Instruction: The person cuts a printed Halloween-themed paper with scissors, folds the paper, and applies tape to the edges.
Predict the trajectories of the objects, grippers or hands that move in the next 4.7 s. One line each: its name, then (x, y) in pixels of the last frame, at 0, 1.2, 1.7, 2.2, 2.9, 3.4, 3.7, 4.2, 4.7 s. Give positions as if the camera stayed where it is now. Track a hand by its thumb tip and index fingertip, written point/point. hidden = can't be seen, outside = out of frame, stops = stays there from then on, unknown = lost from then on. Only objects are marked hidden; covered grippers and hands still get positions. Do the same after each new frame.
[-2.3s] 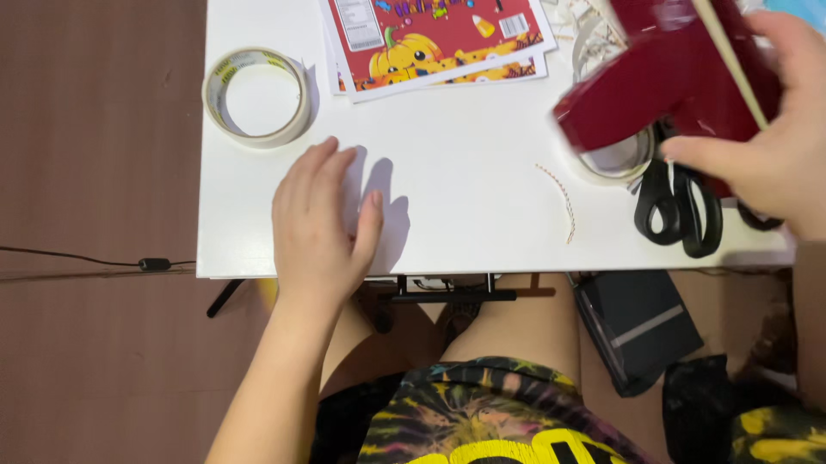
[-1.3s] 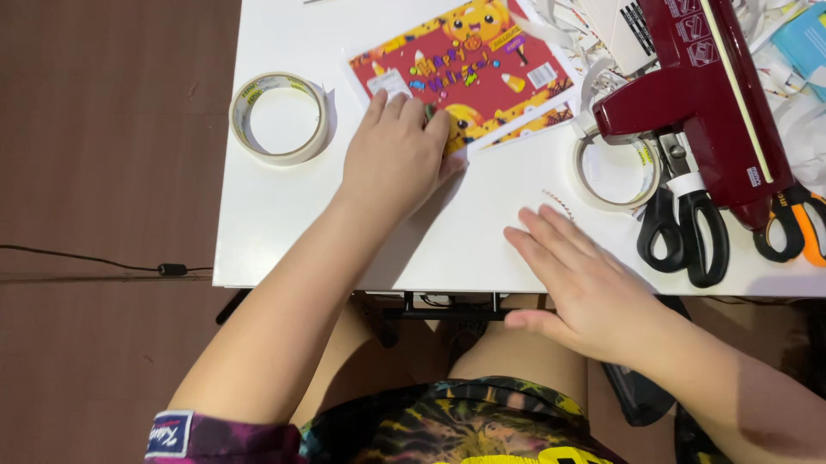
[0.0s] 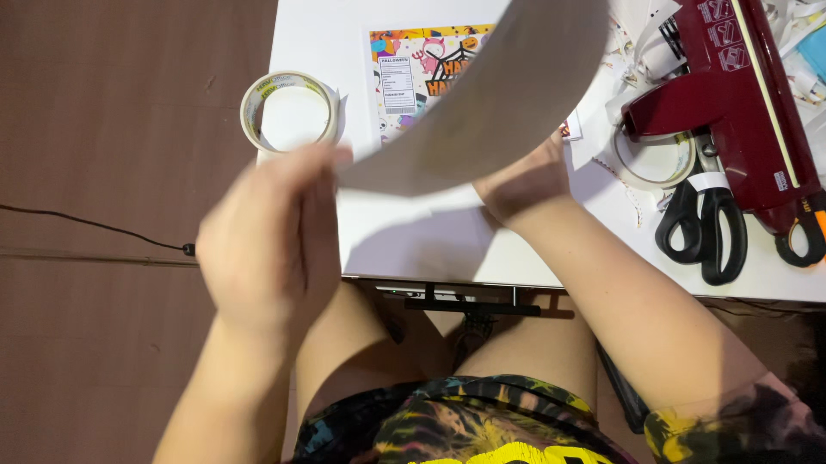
red Halloween printed paper: (497, 110) (546, 181) (530, 222) (609, 258) (477, 233) (530, 268) (503, 233) (502, 226) (491, 214)
left hand: (311, 172)/(338, 157) (420, 341)/(392, 264) (508, 392)/(474, 303) (582, 456)/(530, 271) (416, 257)/(400, 228) (514, 402)/(458, 282) (436, 289)/(414, 240) (507, 316)/(511, 265) (486, 316)/(464, 262)
right hand: (468, 155)/(472, 156) (639, 243)/(643, 214) (635, 262)/(617, 200) (627, 326)/(654, 242) (615, 294)/(654, 218) (596, 284)/(570, 234) (659, 209)/(584, 172) (540, 209)/(552, 168) (514, 191)/(516, 166)

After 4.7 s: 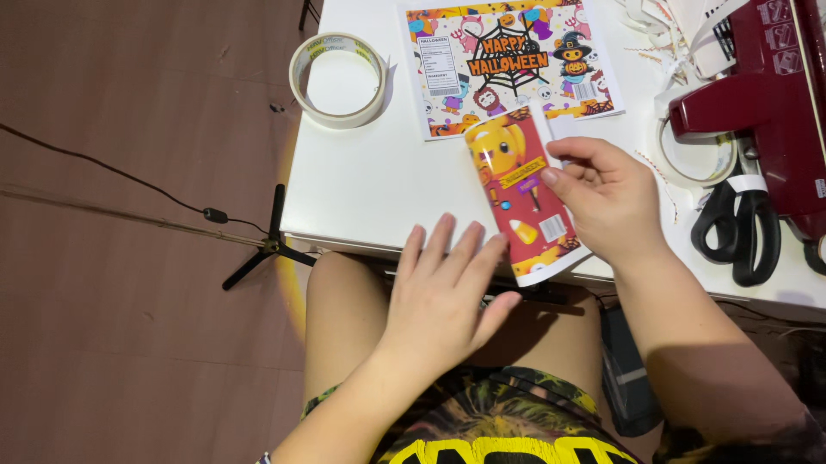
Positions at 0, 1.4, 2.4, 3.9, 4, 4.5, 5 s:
red Halloween printed paper: (527, 193) (509, 210) (507, 209) (506, 212) stops
left hand: (516, 294)/(497, 240) (517, 300)/(499, 238) (498, 240)/(478, 187) (483, 236)/(469, 188) (479, 236)/(470, 188) (478, 239)/(467, 194) (471, 256)/(473, 221)
right hand: (546, 174)/(550, 149) (519, 192)/(514, 178) (509, 198)/(504, 180) (516, 199)/(498, 164) (516, 198)/(498, 166) stops

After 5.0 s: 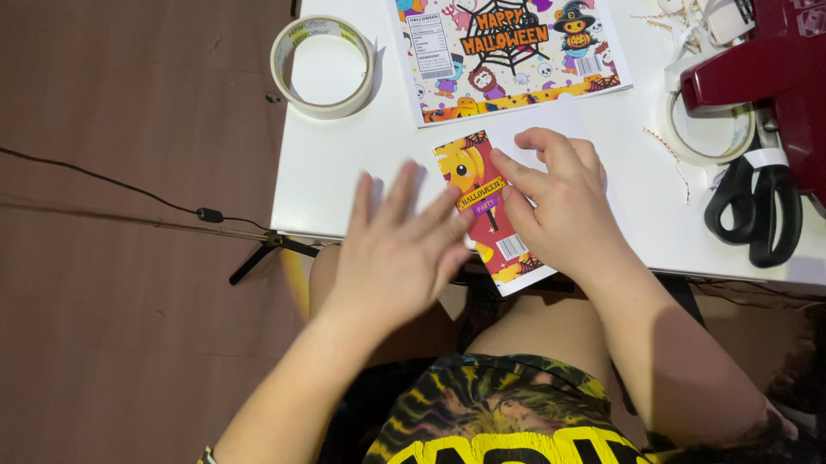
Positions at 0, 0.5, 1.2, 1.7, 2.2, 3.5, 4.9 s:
red Halloween printed paper: (501, 204) (503, 210) (521, 182) (518, 167) (518, 188) (524, 181) (545, 206)
roll of white tape: (323, 67) (323, 67) (323, 67) (323, 93) (322, 120) stops
left hand: (468, 249)/(469, 212) (484, 252)/(487, 240) (468, 135)/(465, 134) (454, 137)/(462, 113) (481, 270)/(498, 252) (462, 156)/(451, 123) (465, 195)/(464, 158)
right hand: (514, 187)/(491, 156) (511, 188)/(496, 155) (536, 151)/(521, 131) (538, 147)/(514, 133) (536, 164)/(512, 151) (531, 222)/(527, 188) (527, 312)/(529, 279)

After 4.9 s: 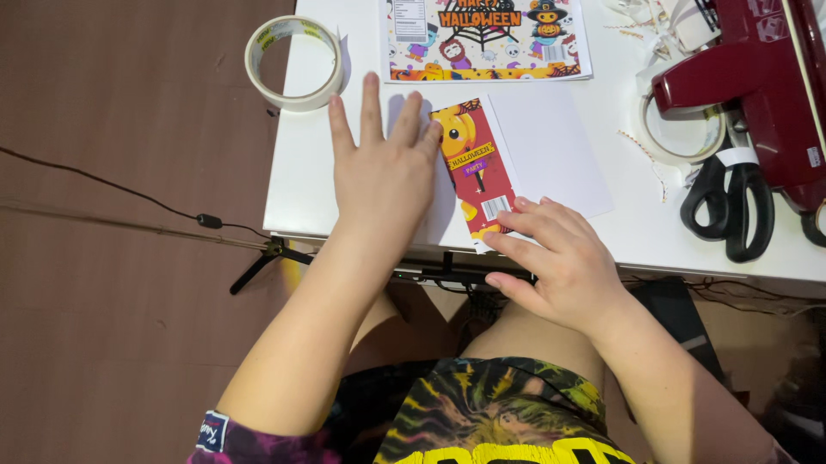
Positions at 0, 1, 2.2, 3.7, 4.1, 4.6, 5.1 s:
red Halloween printed paper: (510, 165) (515, 166) (492, 175) (455, 174) (500, 250) (469, 199) (481, 182)
left hand: (433, 152)/(436, 121) (473, 177)/(426, 104) (479, 200)/(477, 143) (437, 239)/(458, 196) (432, 266)/(431, 225) (420, 263)/(404, 216) (509, 247)/(517, 215)
right hand: (488, 275)/(490, 237) (593, 238)/(578, 235) (501, 257)/(510, 216) (501, 258)/(520, 225) (606, 259)/(643, 195) (630, 238)/(655, 183) (520, 199)/(524, 166)

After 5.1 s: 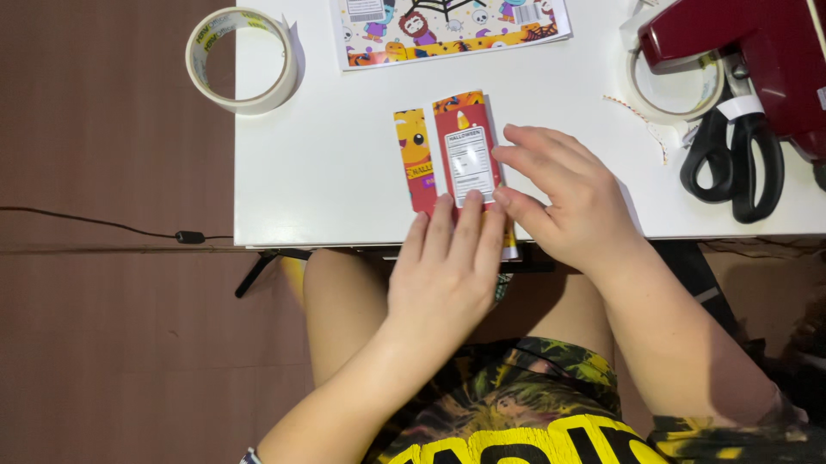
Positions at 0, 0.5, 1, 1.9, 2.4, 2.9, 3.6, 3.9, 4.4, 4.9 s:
left hand: (491, 242)/(496, 206) (455, 185)/(453, 151) (471, 205)/(461, 145) (469, 204)/(459, 144) (468, 207)/(457, 143) (464, 203)/(456, 143) (472, 207)/(455, 143) (473, 208)/(455, 142) (468, 211)/(452, 146) (509, 246)/(503, 187)
right hand: (498, 188)/(500, 151) (498, 180)/(492, 147) (500, 184)/(500, 142) (501, 180)/(490, 137) (497, 163)/(488, 111) (511, 163)/(492, 129) (564, 263)/(533, 248) (530, 219)/(506, 182) (499, 170)/(489, 124) (586, 329)/(560, 302)

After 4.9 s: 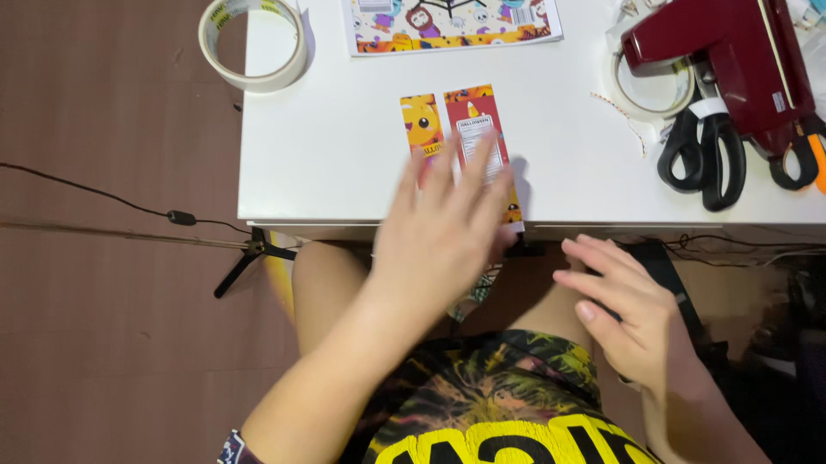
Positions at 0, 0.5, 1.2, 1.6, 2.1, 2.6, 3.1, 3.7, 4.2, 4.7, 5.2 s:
red Halloween printed paper: (460, 161) (507, 229) (523, 250) (491, 207) (482, 166) (489, 159) stops
left hand: (512, 221)/(509, 164) (428, 271)/(426, 240) (452, 292)/(450, 256) (431, 282)/(425, 245) (517, 226)/(518, 203) (489, 186)/(495, 151) (491, 184)/(490, 150) (492, 182)/(484, 152) stops
right hand: (583, 298)/(557, 276) (627, 282)/(618, 223) (611, 264)/(619, 218) (635, 241)/(640, 205) (557, 196)/(557, 173) (526, 170)/(538, 121) (524, 169)/(533, 125) (517, 168)/(526, 128) (528, 160)/(523, 128) (535, 154)/(524, 120) (524, 153)/(517, 115)

